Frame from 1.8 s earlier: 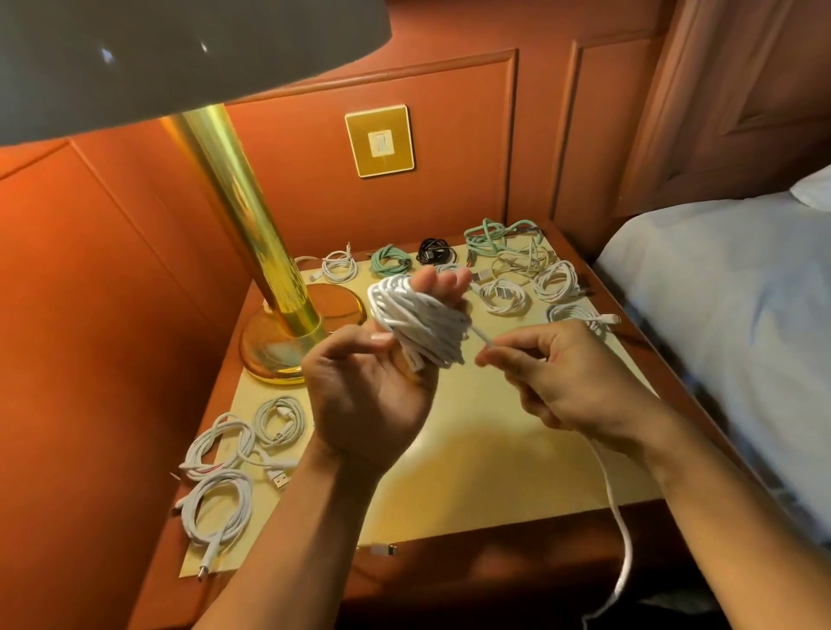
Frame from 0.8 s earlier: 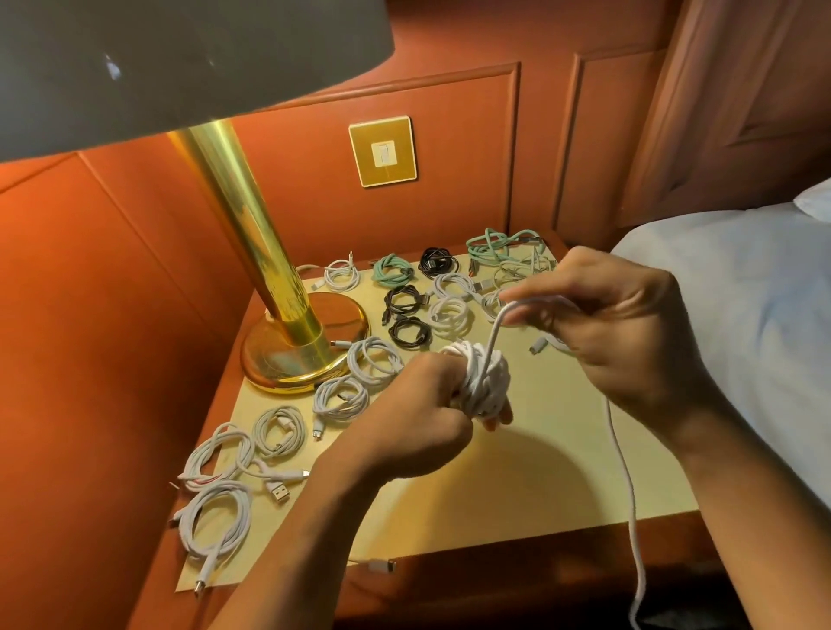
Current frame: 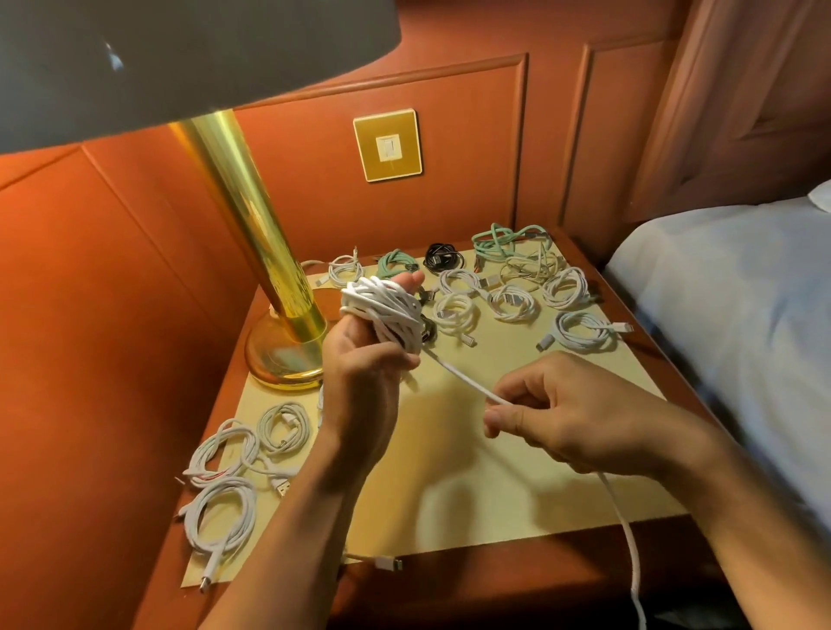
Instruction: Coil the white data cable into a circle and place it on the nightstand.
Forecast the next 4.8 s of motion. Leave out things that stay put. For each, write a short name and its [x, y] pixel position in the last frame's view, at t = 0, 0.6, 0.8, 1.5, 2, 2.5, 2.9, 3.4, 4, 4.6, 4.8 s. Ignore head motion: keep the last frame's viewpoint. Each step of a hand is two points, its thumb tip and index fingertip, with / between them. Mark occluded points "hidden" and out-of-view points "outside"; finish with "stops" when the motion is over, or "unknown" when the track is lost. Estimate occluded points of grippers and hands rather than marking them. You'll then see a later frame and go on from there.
long white data cable: [386, 312] [446, 346] [490, 380] [454, 343] [387, 318] [468, 362] [493, 376] [493, 391] [483, 387] [408, 325] [411, 326]
left hand: [414, 362]/[416, 282] [448, 405]/[477, 367] [473, 435]/[528, 404] [445, 391]/[504, 319] [402, 371]/[422, 295] [466, 429]/[497, 386] [476, 434]/[529, 395] [474, 437]/[521, 409] [458, 436]/[523, 409] [409, 356]/[428, 282] [419, 377]/[445, 316]
right hand: [481, 409]/[488, 437] [512, 367]/[502, 347] [509, 332]/[507, 314] [509, 356]/[499, 369] [479, 428]/[475, 438] [504, 364]/[507, 351] [516, 336]/[510, 317] [496, 326]/[496, 308] [546, 314]/[528, 301] [475, 429]/[483, 449] [494, 437]/[494, 443]

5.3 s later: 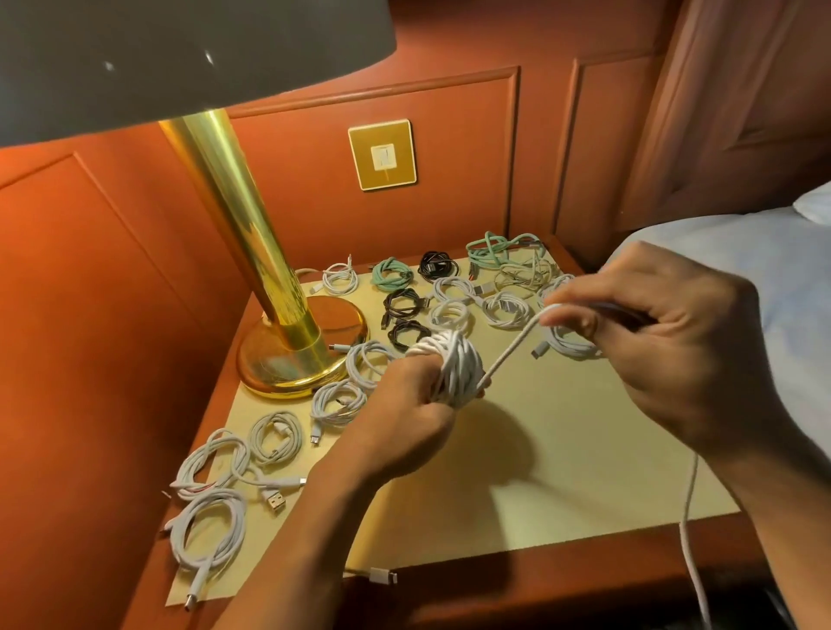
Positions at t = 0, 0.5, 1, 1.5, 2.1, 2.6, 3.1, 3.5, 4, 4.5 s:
long white data cable: [453, 366] [477, 384] [434, 347] [408, 339] [480, 378] [503, 400] [458, 368] [375, 332] [419, 337] [462, 374]
left hand: [452, 412]/[484, 401] [461, 431]/[509, 409] [433, 386]/[469, 306] [411, 397]/[443, 325] [469, 440]/[519, 398] [478, 452]/[526, 436] [455, 417]/[493, 393] [369, 357]/[394, 285] [422, 392]/[452, 344] [498, 419]/[488, 401]
right hand: [551, 313]/[551, 293] [472, 314]/[465, 306] [463, 371]/[473, 410] [474, 410]/[473, 419] [520, 346]/[523, 326] [501, 340]/[493, 324] [481, 339]/[467, 362] [472, 391]/[451, 403] [501, 381]/[490, 360] [523, 363]/[524, 349]

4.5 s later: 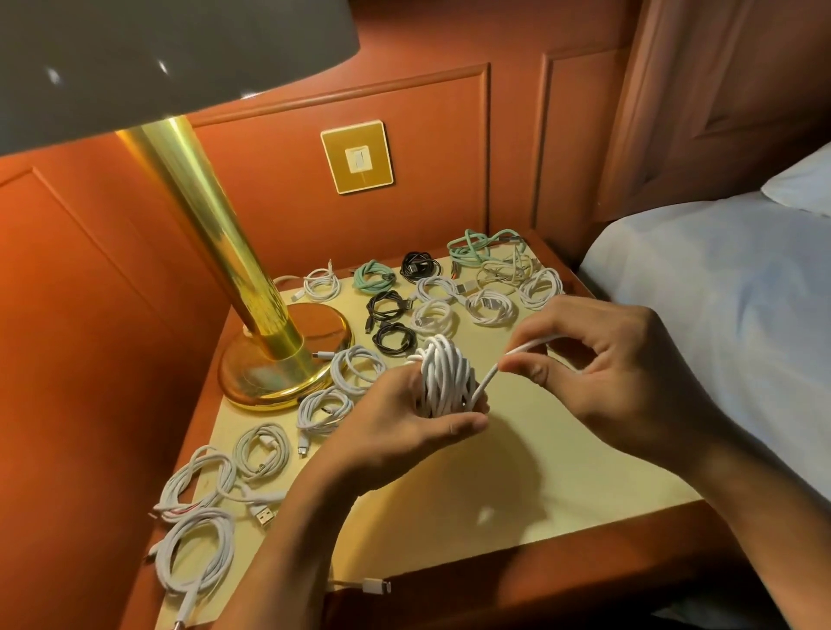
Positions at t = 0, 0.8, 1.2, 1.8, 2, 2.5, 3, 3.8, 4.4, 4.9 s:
long white data cable: [445, 375] [469, 409] [460, 417] [488, 395] [464, 383] [440, 386] [484, 415] [489, 396] stops
left hand: [484, 418]/[474, 401] [484, 424]/[505, 419] [452, 422]/[464, 420] [472, 387]/[489, 373] [447, 375]/[467, 365] [430, 366]/[443, 387] [470, 389]/[491, 383] [463, 381]/[485, 364] stops
right hand: [505, 362]/[506, 347] [486, 391]/[454, 370] [467, 407]/[457, 390] [496, 378]/[493, 366] [522, 370]/[505, 360] [542, 352]/[534, 335] [540, 295]/[539, 281] [524, 355]/[509, 345] [511, 349]/[489, 362] [517, 355]/[490, 366]

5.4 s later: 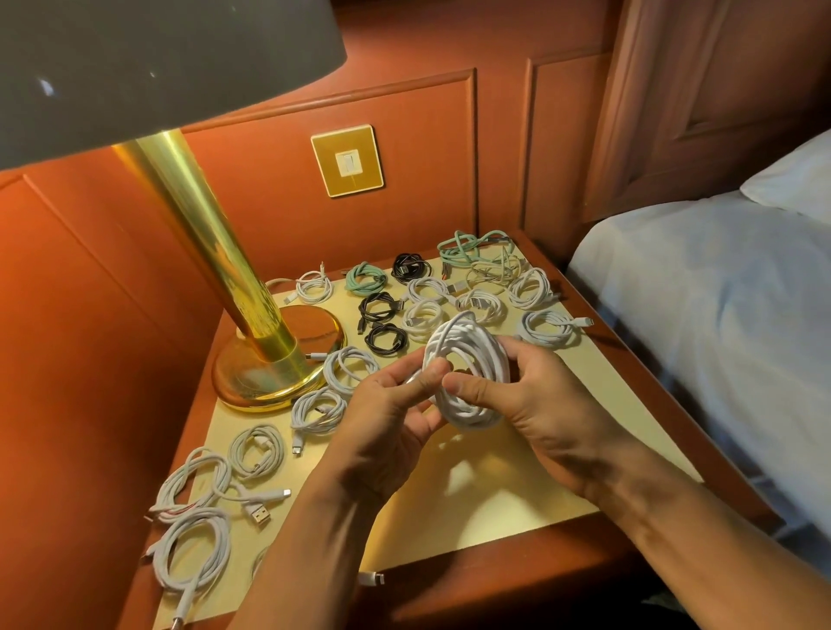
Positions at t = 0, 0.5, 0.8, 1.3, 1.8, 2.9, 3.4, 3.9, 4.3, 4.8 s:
long white data cable: [466, 370] [457, 364] [449, 363] [449, 360] [469, 376] [442, 369] [447, 370] [448, 370] [431, 353] [441, 387]
left hand: [453, 363]/[457, 351] [441, 362]/[450, 345] [433, 360]/[440, 342] [441, 359]/[438, 337] [450, 369]/[462, 349] [431, 362]/[443, 350] [437, 362]/[447, 352] [437, 364]/[446, 349] [407, 341]/[415, 333] [424, 356]/[438, 378]
right hand: [445, 382]/[450, 342] [463, 362]/[476, 309] [460, 374]/[465, 313] [474, 370]/[474, 335] [490, 329]/[467, 325] [473, 369]/[471, 346] [473, 364]/[468, 341] [468, 358]/[463, 339] [478, 343]/[479, 329] [480, 362]/[481, 355]

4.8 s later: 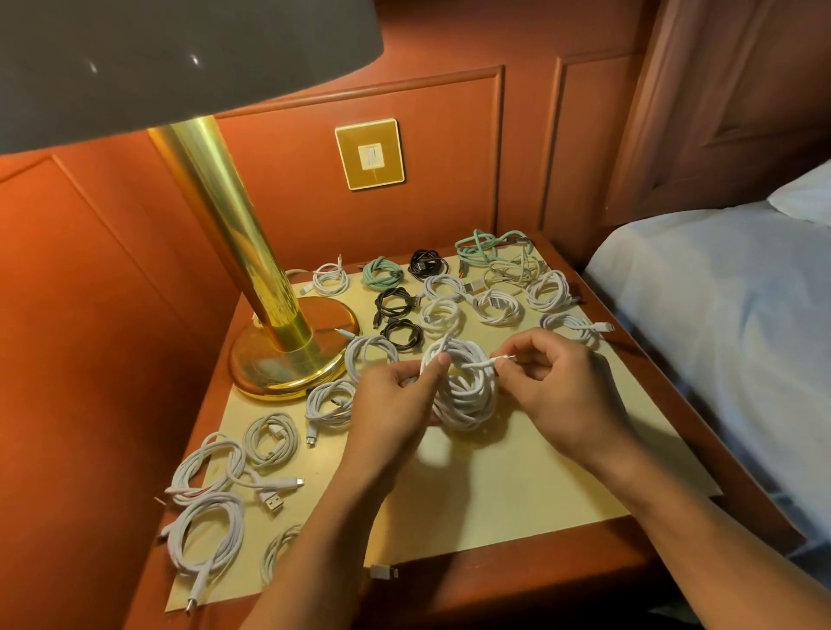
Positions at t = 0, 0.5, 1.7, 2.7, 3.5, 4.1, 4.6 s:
long white data cable: [461, 384] [450, 385] [493, 372] stops
small coiled beige cable: [279, 553] [279, 553] [279, 553] [315, 554] [341, 501] stops
left hand: [443, 353]/[455, 376] [437, 406]/[430, 355] [405, 414]/[412, 388] [346, 553]/[349, 503] [357, 626]/[366, 573] outside/[349, 554] outside/[353, 569]
right hand: [498, 362]/[500, 355] [472, 381]/[468, 364] [509, 370]/[505, 316] [494, 422]/[492, 372] [430, 599]/[425, 501] [470, 609]/[431, 537] [449, 617]/[434, 542]

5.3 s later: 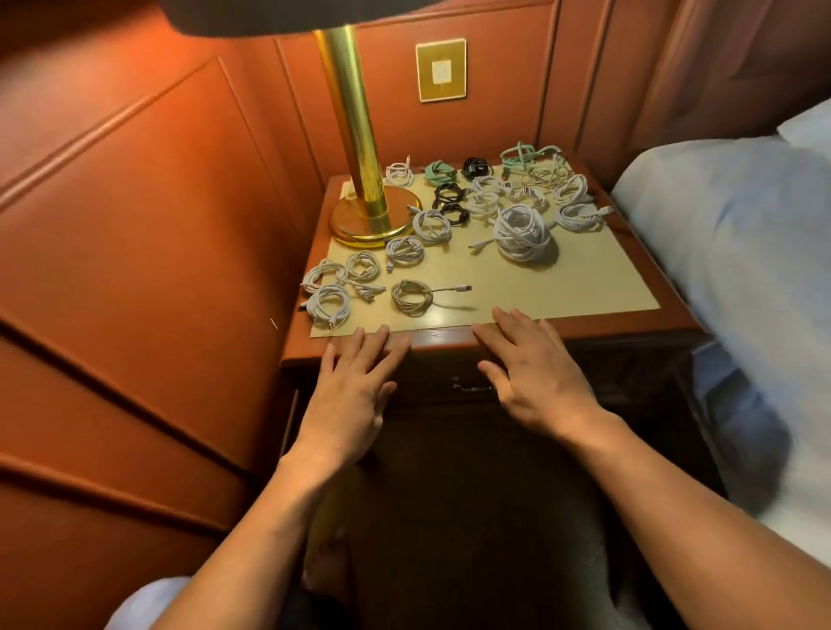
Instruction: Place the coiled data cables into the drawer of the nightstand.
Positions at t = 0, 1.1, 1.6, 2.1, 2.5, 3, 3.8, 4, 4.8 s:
wooden nightstand drawer: [470, 383] [483, 395] [502, 459] [497, 493] [493, 511] stops
left hand: [389, 380]/[404, 329] [377, 377]/[403, 329] [388, 381]/[407, 336] [385, 380]/[406, 339] [391, 382]/[406, 336] [412, 393]/[406, 335] [402, 367]/[396, 326] [402, 365]/[398, 323] [390, 369]/[387, 326]
right hand: [484, 358]/[475, 318] [459, 473]/[468, 438] outside/[491, 611] outside outside [451, 477]/[466, 385] [422, 361]/[436, 310] stops

